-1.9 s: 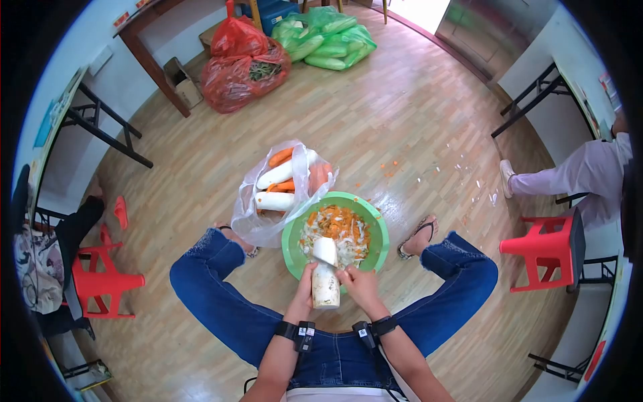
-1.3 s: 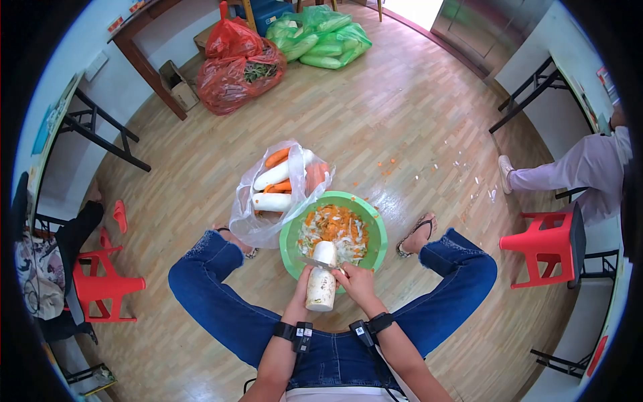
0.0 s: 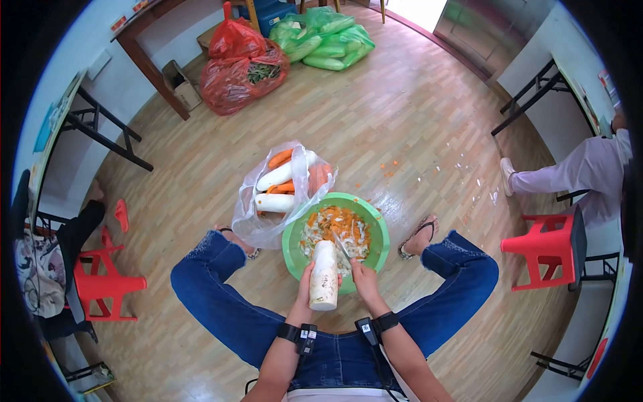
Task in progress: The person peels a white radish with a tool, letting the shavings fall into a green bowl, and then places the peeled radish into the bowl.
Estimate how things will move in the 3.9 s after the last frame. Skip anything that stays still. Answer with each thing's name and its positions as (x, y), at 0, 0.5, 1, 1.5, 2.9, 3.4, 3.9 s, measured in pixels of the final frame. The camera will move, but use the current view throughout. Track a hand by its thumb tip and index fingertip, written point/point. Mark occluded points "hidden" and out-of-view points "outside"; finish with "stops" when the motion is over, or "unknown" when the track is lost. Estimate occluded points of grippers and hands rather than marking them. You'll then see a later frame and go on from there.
small metal knife: (345, 252) (337, 258) (335, 260) (338, 257) (339, 253) (356, 252) (332, 266)
right hand: (351, 264)/(350, 276) (342, 268)/(351, 274) (343, 267)/(353, 275) (345, 265)/(355, 273) (347, 262)/(355, 271) (359, 255)/(362, 267) (339, 271)/(345, 278)

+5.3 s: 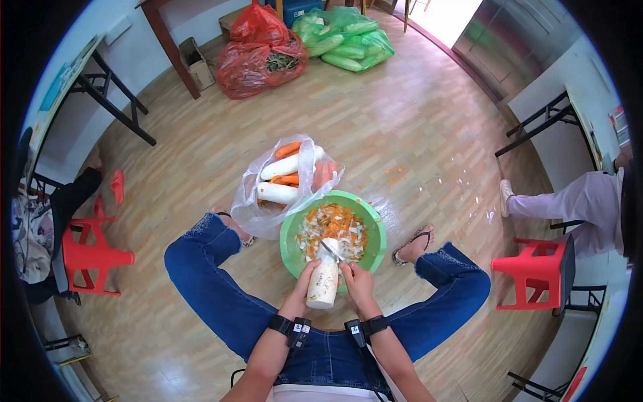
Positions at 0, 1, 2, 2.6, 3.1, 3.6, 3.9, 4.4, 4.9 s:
small metal knife: (335, 254) (337, 251) (361, 247) (335, 255) (337, 254) (334, 256) (333, 256) (330, 258) (330, 262)
right hand: (342, 265)/(348, 275) (344, 263)/(350, 273) (359, 256)/(359, 266) (342, 263)/(347, 273) (342, 262)/(348, 270) (342, 264)/(345, 271) (340, 265)/(345, 272) stops

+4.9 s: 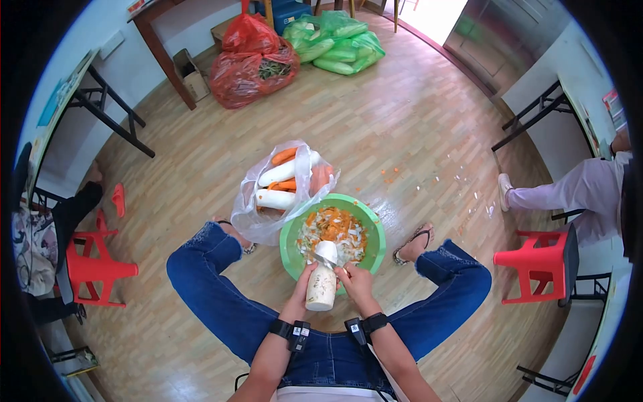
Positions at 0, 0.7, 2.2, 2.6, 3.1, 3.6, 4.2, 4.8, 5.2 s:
small metal knife: (329, 264) (334, 257) (333, 255) (351, 243) (338, 248) (331, 266) (333, 261) (336, 255) (338, 252)
left hand: (314, 263)/(335, 269) (315, 262)/(333, 267) (328, 273)/(335, 274) (327, 272)/(335, 273) (320, 267)/(329, 266) (325, 268)/(333, 270) stops
right hand: (336, 270)/(346, 276) (342, 266)/(349, 275) (343, 262)/(347, 271) (354, 256)/(349, 271) (336, 264)/(334, 265) (335, 269)/(344, 275) (339, 263)/(346, 271) (342, 264)/(350, 271) (344, 262)/(351, 270)

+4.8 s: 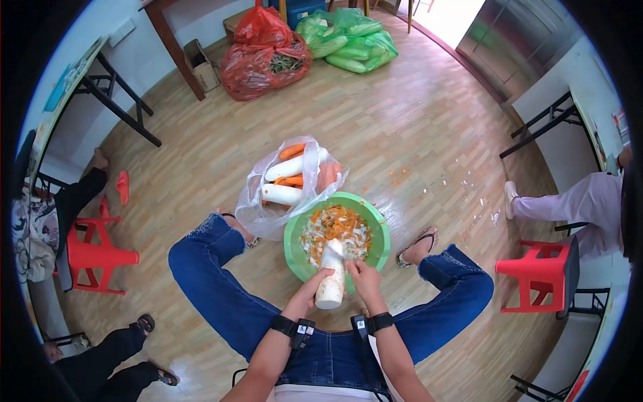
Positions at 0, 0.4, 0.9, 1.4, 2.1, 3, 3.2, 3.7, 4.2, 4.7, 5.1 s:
small metal knife: (341, 254) (343, 252) (337, 254) (344, 250) (342, 248) (342, 248) (343, 248) (344, 249) (363, 248) (334, 262) (349, 252)
left hand: (331, 271)/(340, 275) (329, 270)/(340, 274) (329, 270)/(340, 273) (329, 273)/(341, 277) (331, 274)/(342, 278) (333, 275)/(342, 279) (333, 275)/(342, 279) (333, 275)/(342, 281) (324, 272)/(343, 273) (322, 261)/(337, 268) (320, 263)/(339, 271)
right hand: (347, 264)/(354, 271) (349, 262)/(355, 270) (348, 263)/(354, 272) (350, 260)/(355, 269) (352, 259)/(356, 267) (351, 258)/(358, 267) (352, 258)/(358, 268) (352, 259)/(359, 268) (364, 253)/(364, 263) (339, 270)/(351, 275) (354, 259)/(360, 269)

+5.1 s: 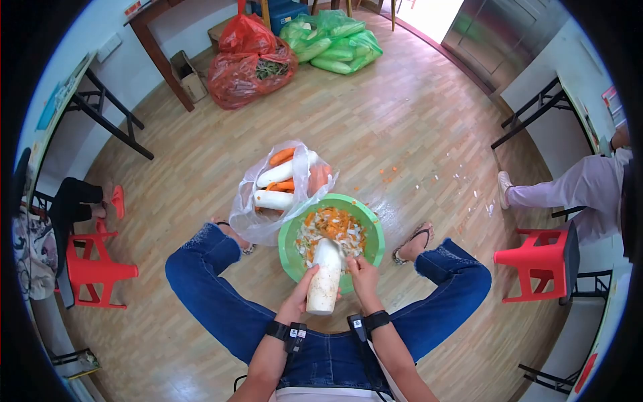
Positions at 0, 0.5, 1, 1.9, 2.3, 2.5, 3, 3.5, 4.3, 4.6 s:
left hand: (314, 265)/(334, 272) (317, 269)/(336, 278) (320, 270)/(337, 278) (322, 268)/(339, 277) (320, 268)/(338, 277) (320, 269)/(339, 278) (328, 276)/(334, 274) (327, 276)/(327, 267) (338, 286)/(332, 264) (335, 282)/(330, 264)

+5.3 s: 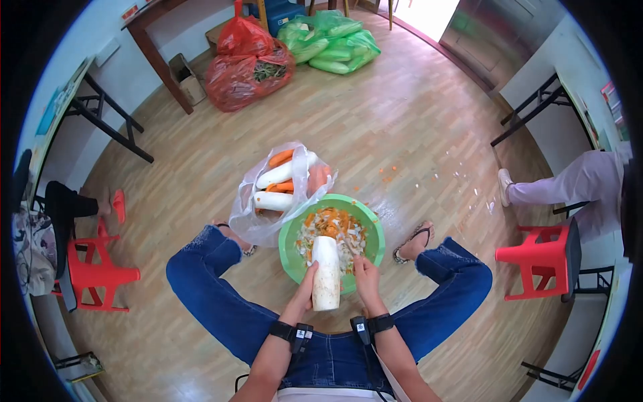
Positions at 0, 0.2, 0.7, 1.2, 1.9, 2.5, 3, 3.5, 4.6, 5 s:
small metal knife: (350, 249) (326, 263) (323, 268) (325, 266) (325, 263) (323, 262) (327, 261) (319, 270) (321, 266) (324, 263)
left hand: (317, 264)/(335, 269) (306, 258)/(329, 263) (304, 259)/(325, 262) (307, 258)/(331, 265) (305, 259)/(330, 265) (303, 259)/(329, 266) (303, 260)/(330, 266) (297, 259)/(325, 265) (299, 258)/(325, 262) (304, 260)/(328, 267)
right hand: (358, 257)/(356, 271) (340, 269)/(346, 278) (330, 275)/(341, 281) (335, 273)/(345, 280) (337, 270)/(347, 277) (336, 272)/(346, 279) (339, 271)/(346, 278) (333, 276)/(339, 282) (337, 271)/(345, 280) (338, 270)/(348, 277)

